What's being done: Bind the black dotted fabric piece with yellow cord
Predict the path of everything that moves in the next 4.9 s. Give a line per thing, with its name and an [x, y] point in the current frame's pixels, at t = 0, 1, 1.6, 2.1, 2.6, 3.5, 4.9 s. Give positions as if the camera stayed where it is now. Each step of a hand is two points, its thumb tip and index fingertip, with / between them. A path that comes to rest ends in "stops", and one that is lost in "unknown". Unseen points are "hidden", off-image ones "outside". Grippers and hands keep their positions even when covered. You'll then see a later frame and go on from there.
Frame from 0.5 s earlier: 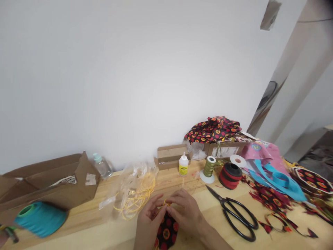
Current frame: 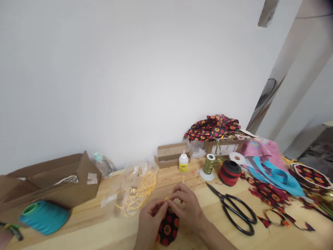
black dotted fabric piece: [168, 228] [168, 230] [177, 230] [177, 228] [177, 227] [175, 226] [181, 231]
yellow cord piece: [167, 200] [173, 199] [177, 198] [179, 197] [180, 197] [179, 198] [183, 199]
left hand: [169, 203]/[170, 201] [168, 205]/[169, 206] [179, 196]/[179, 202] [178, 195]/[181, 200] [178, 195]/[181, 200] [179, 197]/[180, 194] [181, 198]/[182, 198]
right hand: [172, 201]/[170, 203] [183, 183]/[181, 184] [179, 191]/[179, 197] [183, 192]/[180, 197] [182, 194]/[183, 201] [182, 193]/[184, 201] [183, 190]/[185, 197]

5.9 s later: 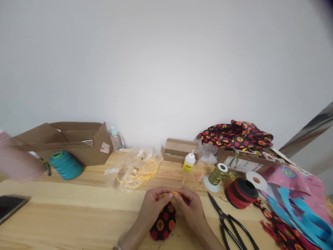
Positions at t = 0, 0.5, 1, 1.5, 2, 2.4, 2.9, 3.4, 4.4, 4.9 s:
black dotted fabric piece: [164, 222] [167, 232] [164, 228] [166, 226] [164, 227] [166, 223] [164, 230] [165, 232] [168, 227] [167, 222]
yellow cord piece: [174, 194] [176, 204] [177, 199] [176, 198] [177, 197] [177, 193] [181, 199] [179, 201] [177, 197] [177, 194]
left hand: [173, 194]/[174, 194] [176, 200]/[178, 202] [175, 196]/[176, 198] [176, 197]/[176, 198] [176, 197]/[177, 199] [177, 196]/[178, 193] [177, 200]/[180, 200] [177, 201]/[180, 203] [175, 197]/[178, 195] [173, 196]/[177, 195]
right hand: [176, 194]/[172, 198] [178, 198]/[181, 209] [180, 191]/[178, 199] [179, 193]/[178, 201] [180, 192]/[180, 199] [181, 190]/[181, 197] [180, 194]/[180, 201] [181, 193]/[182, 202] [183, 194]/[184, 198] [183, 193]/[181, 196]

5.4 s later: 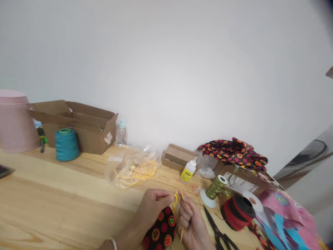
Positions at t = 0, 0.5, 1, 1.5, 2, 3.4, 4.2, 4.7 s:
yellow cord piece: [177, 196] [178, 196] [175, 196] [173, 198] [171, 201] [173, 199] [172, 200] [173, 195]
left hand: [175, 196]/[177, 199] [174, 196]/[178, 199] [174, 197]/[179, 197] [173, 196]/[172, 210] [172, 197]/[176, 200] [170, 194]/[169, 187] [174, 201]/[178, 199] [172, 196]/[172, 196]
right hand: [186, 196]/[185, 198] [183, 198]/[183, 202] [177, 197]/[174, 192] [174, 201]/[171, 196] [174, 201]/[172, 201] [185, 198]/[183, 200] [176, 199]/[171, 195] [184, 195]/[180, 196]

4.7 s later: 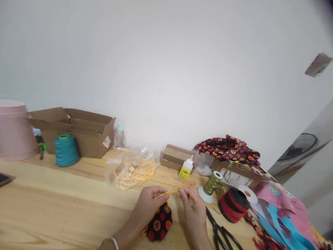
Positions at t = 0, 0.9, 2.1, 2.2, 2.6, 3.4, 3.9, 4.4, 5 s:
black dotted fabric piece: [159, 223] [159, 227] [161, 225] [162, 226] [161, 231] [163, 232] [162, 231] [163, 234] [165, 229]
yellow cord piece: [171, 192] [168, 196] [172, 196] [172, 196] [174, 198] stops
left hand: [169, 193]/[170, 194] [172, 197]/[173, 198] [170, 194]/[170, 198] [171, 195]/[172, 196] [172, 196]/[175, 197] [174, 197]/[177, 197] [174, 196]/[176, 198] [174, 197]/[177, 199] [176, 198]/[178, 197]
right hand: [181, 191]/[177, 193] [173, 196]/[170, 194] [176, 193]/[173, 199] [176, 193]/[174, 198] [178, 193]/[175, 197] [178, 192]/[177, 199] [177, 194]/[175, 200] [179, 192]/[177, 198] [180, 192]/[178, 198]

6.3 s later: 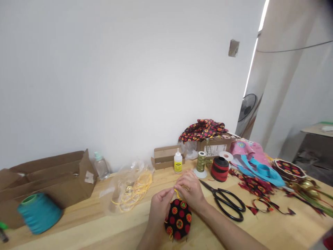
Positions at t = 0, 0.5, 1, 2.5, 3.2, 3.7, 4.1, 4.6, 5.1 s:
left hand: [175, 189]/[177, 191] [176, 190]/[177, 190] [183, 190]/[183, 194] [176, 189]/[178, 186] stops
right hand: [176, 185]/[176, 189] [178, 184]/[177, 189] [179, 181]/[179, 186] [178, 184]/[182, 193] [177, 184]/[177, 186] [178, 182]/[179, 189] stops

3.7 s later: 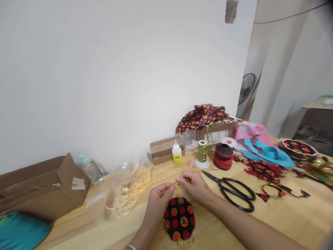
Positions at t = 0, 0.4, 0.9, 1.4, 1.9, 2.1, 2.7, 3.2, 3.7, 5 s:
left hand: [175, 186]/[178, 184] [177, 187]/[179, 184] [174, 186]/[177, 185] [175, 186]/[177, 188] [175, 186]/[177, 189] [175, 186]/[176, 189] [170, 185]/[173, 186] [172, 186]/[175, 191] [172, 186]/[175, 193] [173, 185]/[175, 185]
right hand: [178, 178]/[180, 185] [178, 178]/[182, 185] [177, 181]/[178, 187] [177, 179]/[178, 186] [177, 179]/[179, 186] [177, 177]/[180, 184] [180, 181]/[175, 182] [173, 189]/[168, 182] [175, 191]/[169, 185] [175, 187]/[170, 185]

